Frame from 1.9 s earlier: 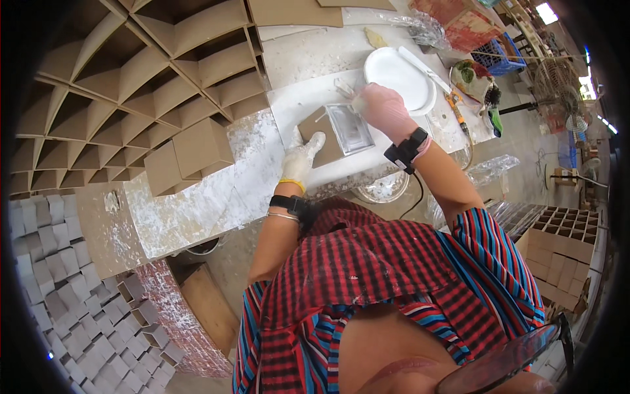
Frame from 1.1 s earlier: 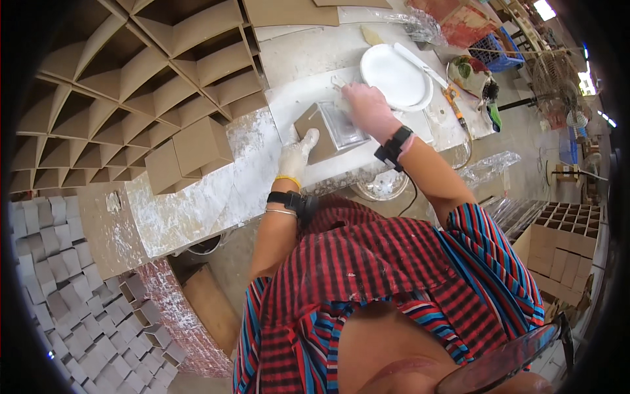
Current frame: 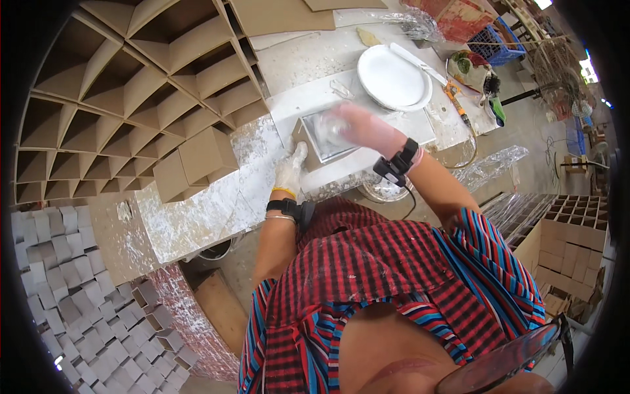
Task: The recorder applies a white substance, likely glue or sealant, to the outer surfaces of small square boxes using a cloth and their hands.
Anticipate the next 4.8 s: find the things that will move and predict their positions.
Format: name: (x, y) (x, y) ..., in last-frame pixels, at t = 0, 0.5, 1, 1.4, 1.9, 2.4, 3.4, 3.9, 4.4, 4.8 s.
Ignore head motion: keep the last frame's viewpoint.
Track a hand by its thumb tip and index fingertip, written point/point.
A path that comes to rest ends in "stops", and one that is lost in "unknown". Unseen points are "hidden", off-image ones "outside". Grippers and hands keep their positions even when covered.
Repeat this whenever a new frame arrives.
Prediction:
small square fiberboard box: (326, 136) (322, 141) (322, 144) (318, 146) (317, 146) (318, 145) (319, 138) (316, 127) (319, 139) (323, 137)
white wadded cloth: (331, 127) (325, 127) (312, 123) (312, 128) (309, 123) (314, 123) (339, 136) (371, 113) (337, 121) (352, 141)
left hand: (302, 142)/(296, 137) (300, 143)/(296, 136) (302, 144)/(300, 136) (303, 144)/(300, 136) (301, 146)/(298, 137) (296, 147)/(298, 137) (296, 148)/(292, 137) (329, 148)/(325, 120) (323, 167)/(301, 132) (327, 166)/(310, 127)
right hand: (337, 133)/(323, 118) (335, 135)/(325, 120) (315, 127)/(313, 116) (321, 134)/(311, 121) (315, 130)/(307, 119) (325, 127)/(312, 116) (344, 145)/(331, 130) (374, 107)/(368, 95) (340, 124)/(337, 105) (357, 144)/(353, 124)

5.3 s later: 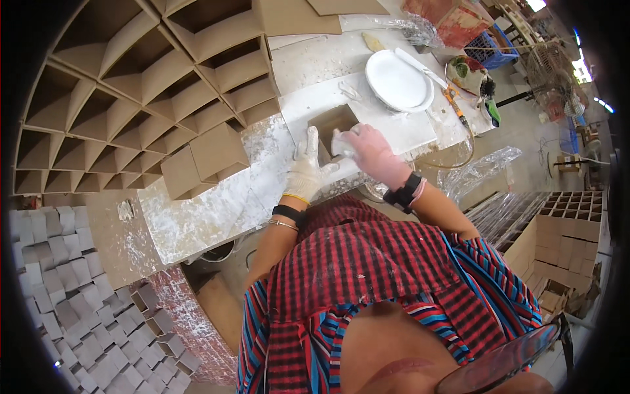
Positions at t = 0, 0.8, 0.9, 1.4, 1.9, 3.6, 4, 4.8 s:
small square fiberboard box: (333, 133) (334, 140) (336, 146) (337, 136) (336, 142) (300, 144) (300, 136) (321, 122)
white wadded cloth: (343, 145) (316, 112) (307, 117) (315, 109) (321, 112) (323, 138) (313, 127) (351, 89)
left hand: (333, 168)/(309, 128) (334, 156)/(308, 134) (333, 153)/(310, 137) (333, 150)/(307, 139) (328, 153)/(305, 139) (303, 141)/(305, 133) (291, 127)/(298, 119) (288, 108)/(311, 103)
right hand: (348, 154)/(337, 137) (313, 118)/(311, 104) (313, 123)/(306, 111) (321, 108)/(311, 102) (326, 111)/(318, 105) (327, 144)/(320, 125) (322, 132)/(311, 109) (352, 100)/(344, 77)

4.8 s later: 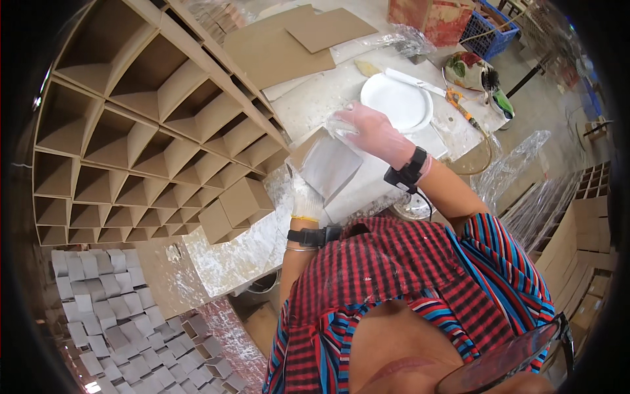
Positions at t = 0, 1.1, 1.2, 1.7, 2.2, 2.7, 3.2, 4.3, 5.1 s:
small square fiberboard box: (324, 164) (339, 172) (336, 174) (340, 179) (340, 175) (346, 180) (343, 180) (333, 181) (339, 170)
white wadded cloth: (341, 129) (333, 152) (327, 156) (322, 192) (331, 198) (327, 166) (343, 130) (339, 178) (337, 127)
left hand: (290, 158)/(313, 147) (305, 160)/(328, 160) (301, 160)/(326, 159) (322, 158)/(337, 156) (325, 157)/(338, 154) (322, 163)/(335, 159) (315, 166)/(333, 162) (306, 169)/(326, 163) (328, 174)/(333, 159)
right hand: (344, 139)/(331, 120) (343, 165)/(322, 147) (337, 171)/(317, 151) (330, 186)/(307, 171) (341, 202)/(322, 192) (338, 184)/(321, 170) (344, 147)/(332, 127) (353, 181)/(327, 162) (341, 129)/(322, 106)

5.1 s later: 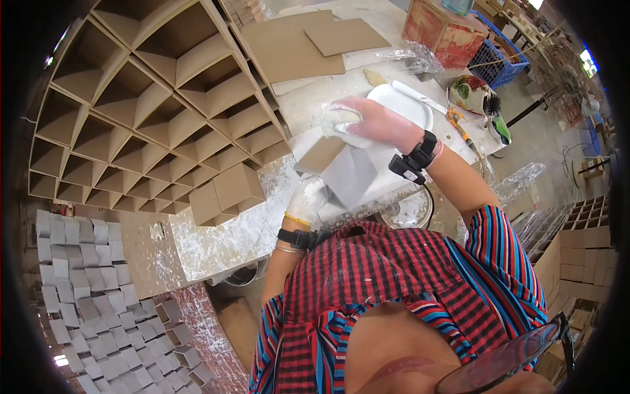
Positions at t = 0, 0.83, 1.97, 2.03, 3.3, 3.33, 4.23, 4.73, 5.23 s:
small square fiberboard box: (337, 169) (318, 158) (334, 166) (336, 169) (315, 161) (311, 161) (316, 164) (339, 184) (321, 177)
white wadded cloth: (343, 125) (321, 161) (335, 135) (341, 125) (357, 145) (350, 152) (333, 167) (315, 142) (408, 122)
left hand: (326, 171)/(332, 158) (300, 151)/(317, 140) (318, 158)/(329, 152) (314, 152)/(331, 148) (290, 152)/(301, 143) (295, 153)/(302, 143) (302, 158)/(317, 148) (310, 164)/(330, 163) (294, 173)/(310, 163)
right hand: (347, 128)/(332, 103) (337, 170)/(316, 146) (337, 153)/(321, 136) (342, 140)/(327, 120) (361, 157)/(354, 134) (354, 165)/(346, 142) (345, 170)/(327, 153) (331, 153)/(313, 140) (409, 124)/(409, 114)

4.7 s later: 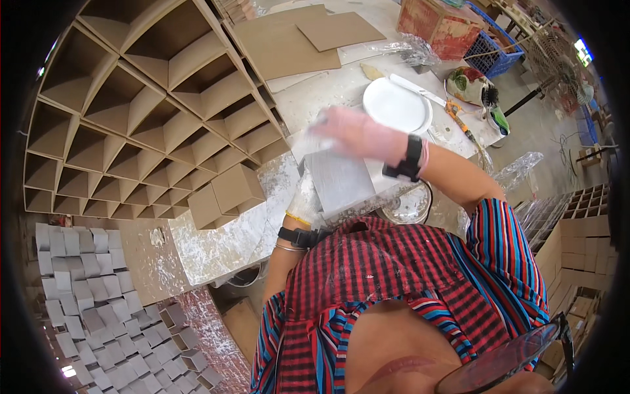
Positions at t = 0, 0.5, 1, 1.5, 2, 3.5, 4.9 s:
small square fiberboard box: (339, 180) (320, 174) (305, 167) (301, 163) (314, 151) hidden (322, 171)
white wadded cloth: (314, 140) (406, 116) (408, 119) (419, 119) (355, 142) (323, 148) (335, 162)
left hand: (309, 161)/(329, 160) (293, 171)/(308, 160) (289, 179)/(299, 169) (270, 169)/(288, 157) (281, 150)/(302, 136) unknown
right hand: (330, 150)/(312, 138) (407, 117)/(406, 108) (409, 118)/(408, 110) (417, 116)/(409, 107) (361, 138)/(350, 121) (331, 157)/(308, 142) (346, 174)/(327, 157)

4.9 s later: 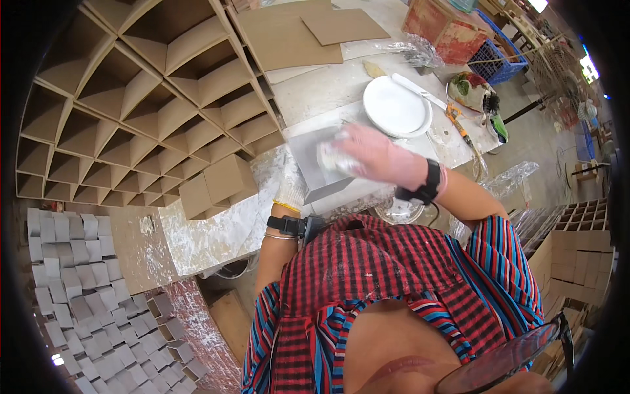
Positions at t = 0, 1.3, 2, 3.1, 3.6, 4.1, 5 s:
small square fiberboard box: (320, 165) (339, 173) (326, 173) (311, 146) (315, 139) (320, 152) (336, 167)
white wadded cloth: (336, 158) (337, 128) (340, 173) (330, 157) (328, 173) (344, 140) (320, 126)
left hand: (287, 142)/(312, 139) (310, 149)/(327, 146) (304, 157)/(323, 152) (308, 142)/(314, 128) (290, 136)/(308, 125) (286, 140)/(306, 133) (310, 142)/(323, 139)
right hand: (346, 171)/(328, 152) (336, 142)/(318, 122) (352, 175)/(332, 162) (337, 164)/(328, 143) (338, 179)/(327, 158) (352, 146)/(338, 126) (323, 140)/(310, 124)

